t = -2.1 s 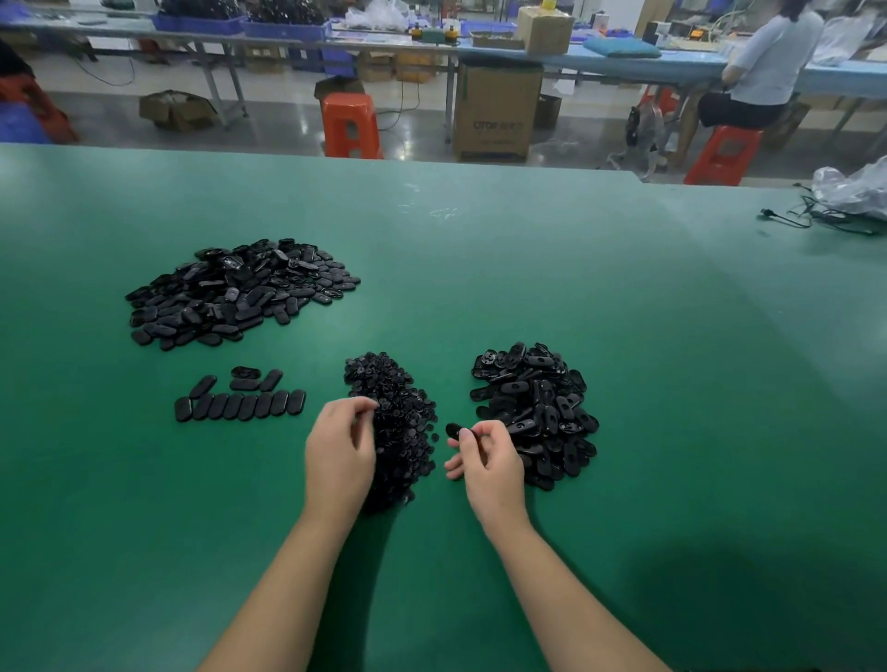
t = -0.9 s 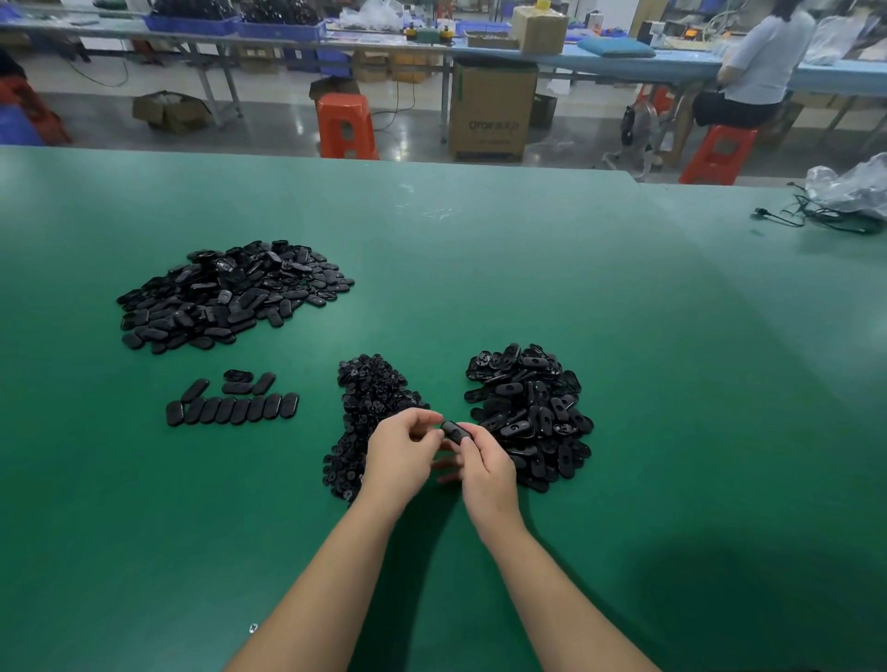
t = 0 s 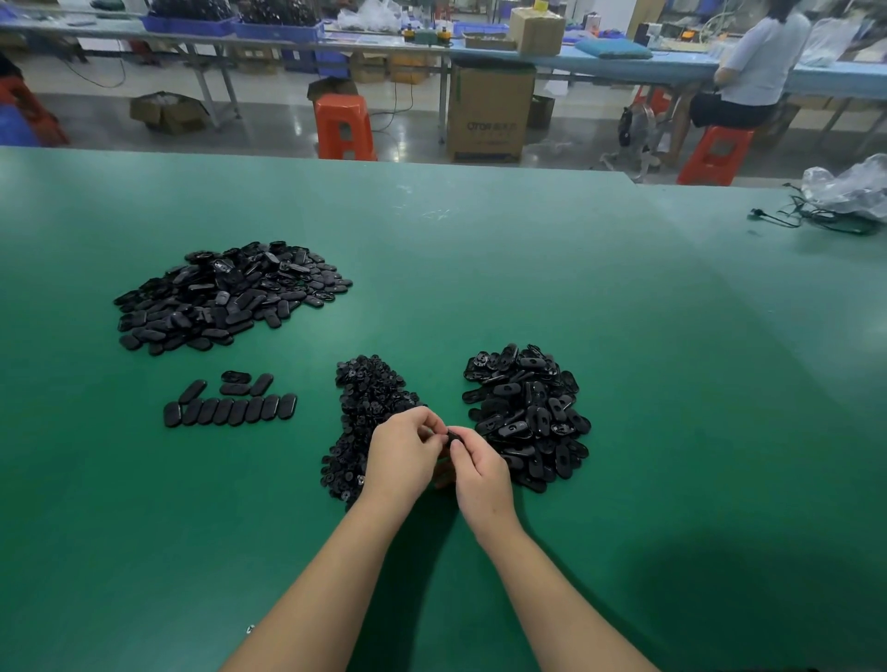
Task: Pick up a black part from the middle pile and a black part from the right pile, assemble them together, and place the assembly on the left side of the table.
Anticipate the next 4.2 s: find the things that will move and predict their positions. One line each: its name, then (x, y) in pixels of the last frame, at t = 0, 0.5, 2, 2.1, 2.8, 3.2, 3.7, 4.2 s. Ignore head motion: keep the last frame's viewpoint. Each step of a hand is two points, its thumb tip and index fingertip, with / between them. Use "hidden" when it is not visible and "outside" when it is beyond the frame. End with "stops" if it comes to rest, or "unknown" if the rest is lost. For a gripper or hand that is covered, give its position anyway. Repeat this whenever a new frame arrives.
black oval plastic shell: (452, 438) (451, 436) (450, 435) (419, 405) (310, 408) (286, 398) stops
left hand: (439, 436)/(444, 439) (447, 439)/(446, 440) (442, 435)/(444, 419) (413, 414)/(411, 401) (314, 412)/(307, 411) (299, 415)/(287, 400) (326, 432)/(333, 423) (334, 433)/(339, 425)
right hand: (456, 444)/(436, 438) (456, 441)/(442, 435) (467, 435)/(453, 418) (466, 434)/(455, 417) (453, 440)/(442, 434) (452, 442)/(439, 438) (440, 444)/(431, 449) (504, 422)/(501, 415)

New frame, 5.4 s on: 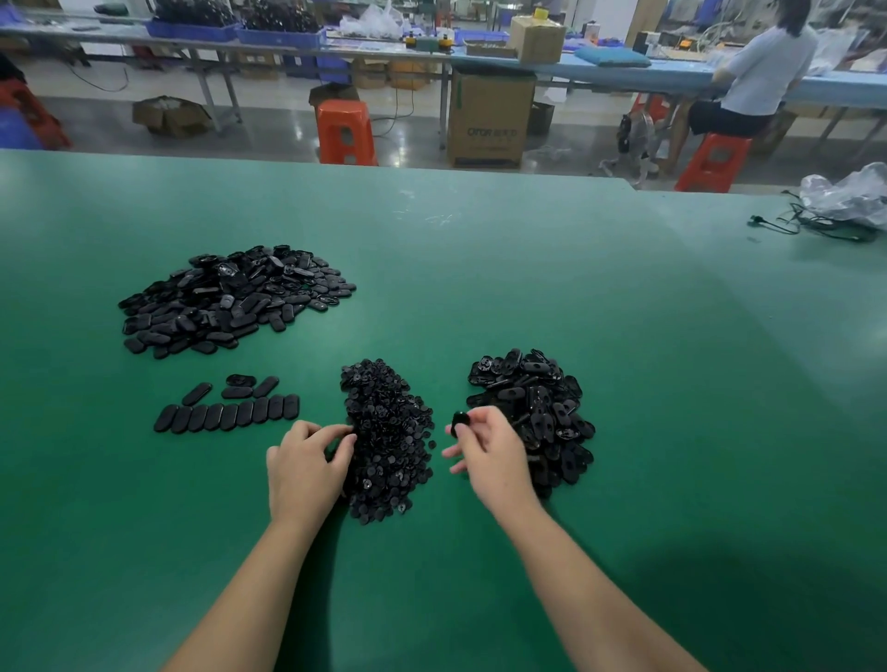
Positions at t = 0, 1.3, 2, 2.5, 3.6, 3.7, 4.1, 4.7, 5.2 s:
black oval plastic shell: (460, 423) (449, 447) (454, 444) stops
small round black button: hidden (348, 432) (416, 407) (432, 428) (443, 429) (444, 434) hidden hidden hidden
left hand: (346, 435)/(348, 431) (352, 429)/(342, 448) (409, 411)/(414, 403) (425, 429)/(427, 428) (436, 429)/(443, 429) (437, 434)/(443, 437) (452, 445)/(455, 447) (450, 447)/(455, 447) (448, 449)/(450, 452)
right hand: (460, 428)/(459, 424) (459, 446)/(450, 444) (459, 449)/(450, 440) (465, 445)/(467, 445) (458, 448)/(447, 445) (457, 448)/(448, 443) (471, 451)/(449, 440) stops

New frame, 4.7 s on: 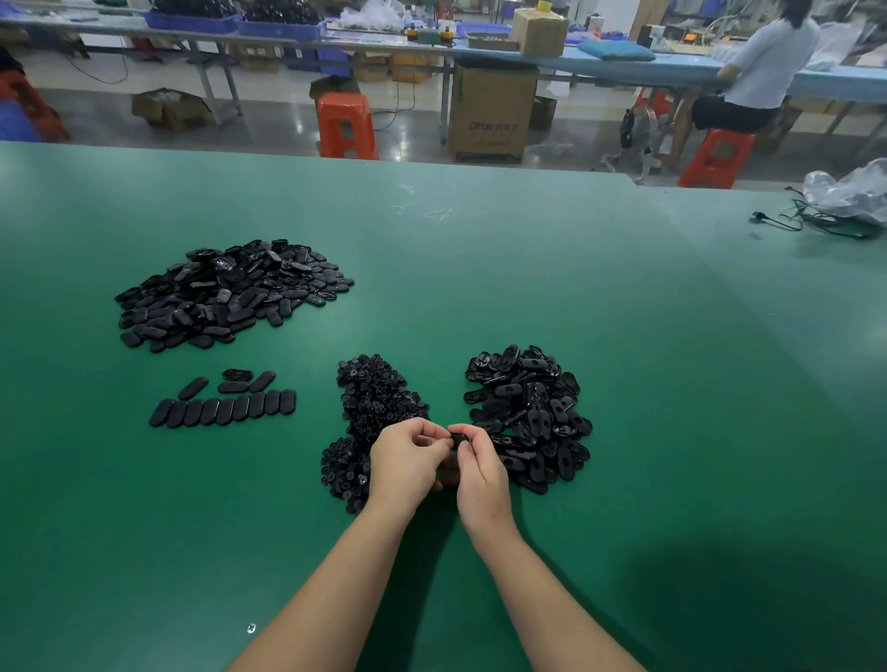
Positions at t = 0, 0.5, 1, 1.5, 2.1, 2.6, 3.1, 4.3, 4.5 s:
black oval plastic shell: (457, 439) (456, 439) (454, 438) (448, 441) (450, 442) (453, 440) (442, 443) (259, 396) (259, 396)
left hand: (446, 443)/(451, 443) (444, 445)/(446, 448) (448, 438)/(439, 432) (444, 445)/(439, 444) (440, 445)/(438, 445) (443, 442)/(441, 442) (438, 449)/(445, 431) (306, 447)/(321, 441) (322, 450)/(327, 440)
right hand: (464, 444)/(446, 436) (462, 444)/(447, 437) (463, 445)/(446, 439) (451, 443)/(439, 436) (453, 446)/(442, 445) (452, 443)/(444, 441) (451, 441)/(441, 438) (437, 448)/(429, 450) (458, 441)/(459, 434)

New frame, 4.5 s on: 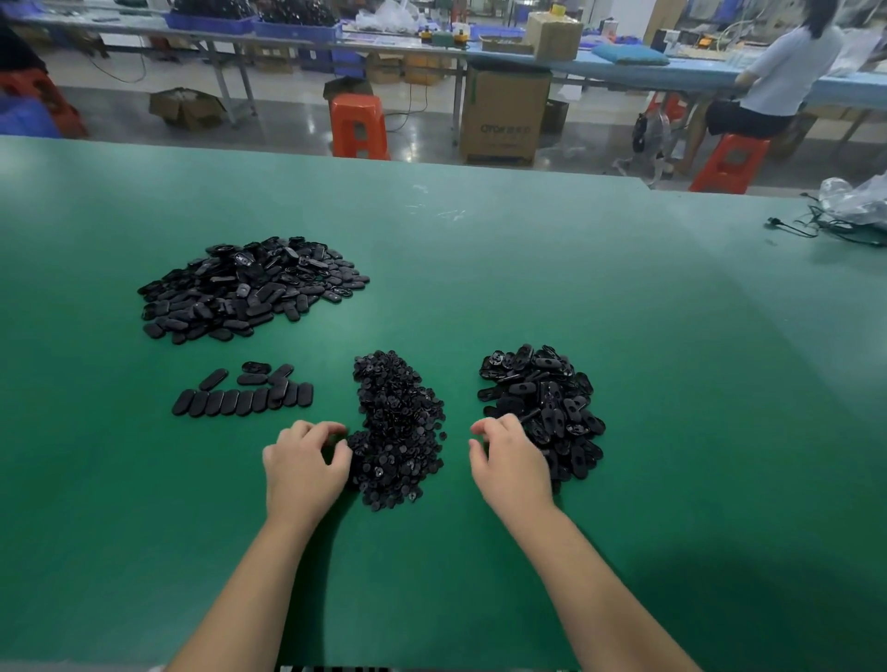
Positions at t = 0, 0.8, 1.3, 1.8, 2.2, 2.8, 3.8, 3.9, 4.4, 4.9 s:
black oval plastic shell: hidden (490, 434) (464, 420) (466, 430) (466, 432) (467, 426) (471, 429) (471, 428) (467, 431) (470, 438)
small round black button: hidden hidden hidden (337, 431) (376, 416) (452, 424) hidden hidden hidden hidden
left hand: (339, 442)/(344, 433) (335, 428)/(338, 436) (325, 432)/(331, 431) (329, 438)/(339, 425) (373, 420)/(378, 418) (448, 431)/(448, 427) (455, 428)/(463, 431) (455, 429)/(464, 432) (464, 434)/(463, 425) (457, 438)/(461, 439)
right hand: (473, 436)/(473, 430) (493, 434)/(494, 426) (469, 423)/(461, 413) (477, 437)/(469, 432) (476, 438)/(471, 431) (477, 438)/(470, 427) (474, 440)/(466, 429) (473, 439)/(465, 430) (475, 442)/(465, 435) (472, 440)/(463, 436)

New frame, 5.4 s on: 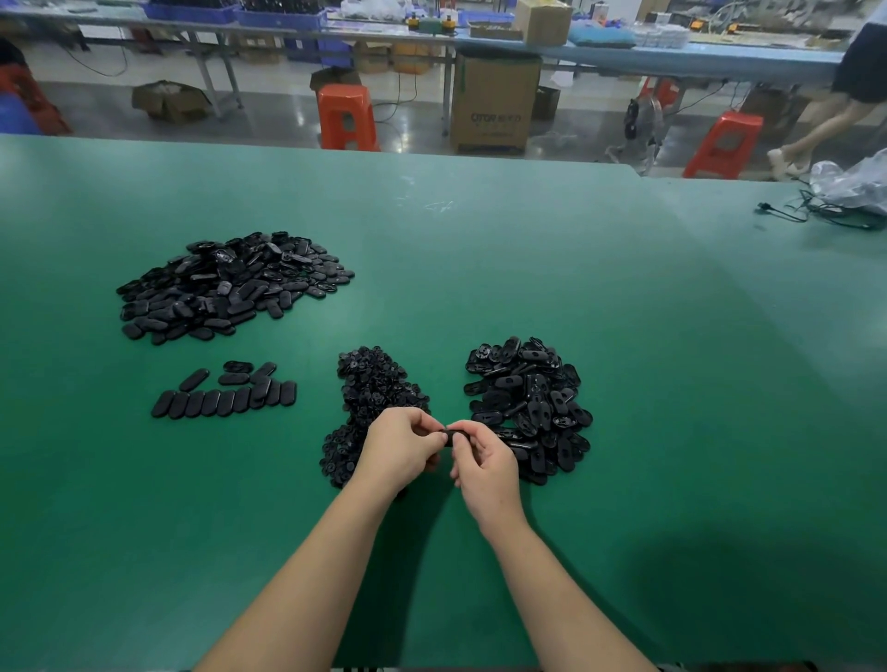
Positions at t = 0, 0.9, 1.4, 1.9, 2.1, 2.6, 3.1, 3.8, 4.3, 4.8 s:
black oval plastic shell: (452, 436) (454, 432) (323, 391) (236, 394) stops
black oval plastic shell: hidden hidden hidden hidden hidden hidden (480, 421) (451, 425) (455, 434) (471, 424)
small round black button: hidden hidden hidden hidden hidden hidden (335, 433) (326, 424) (328, 420) (442, 419)
left hand: (441, 435)/(441, 438) (440, 436)/(447, 431) (322, 402)/(312, 395) (242, 394)/(228, 396) (267, 398)/(272, 398) (316, 430)/(330, 427) (328, 434)/(334, 431) (326, 427)/(327, 432) (329, 424)/(329, 426) (436, 425)/(442, 414)
right hand: (457, 439)/(445, 436) (457, 432)/(450, 430) (457, 431)/(448, 429) (448, 433)/(439, 438) (447, 435)/(438, 440) (463, 422)/(464, 408) (489, 423)/(490, 410) (463, 430)/(449, 412) (462, 438)/(458, 421) (472, 435)/(467, 418)

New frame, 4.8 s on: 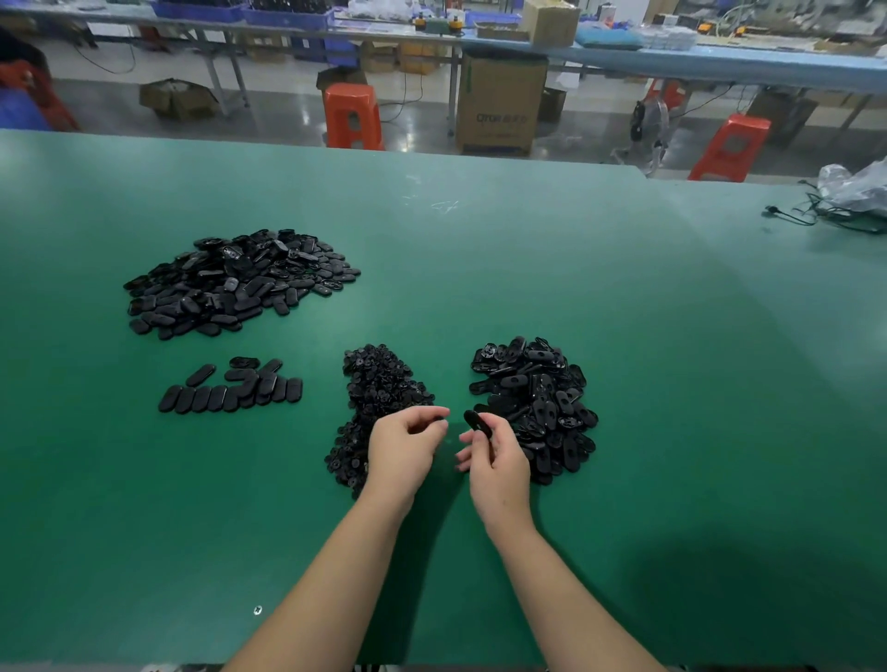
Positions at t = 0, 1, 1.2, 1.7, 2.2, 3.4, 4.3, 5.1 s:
left hand: (442, 423)/(448, 413) (441, 418)/(445, 413) (447, 421)/(448, 418) (457, 427)/(461, 429) (456, 427)/(464, 430) (459, 431)/(465, 430) stops
right hand: (478, 434)/(472, 417) (474, 431)/(478, 429) (481, 430)/(484, 431) (479, 430)/(467, 418) (475, 436)/(459, 424) (472, 432)/(463, 435) (475, 433)/(463, 431) (475, 430)/(466, 428)

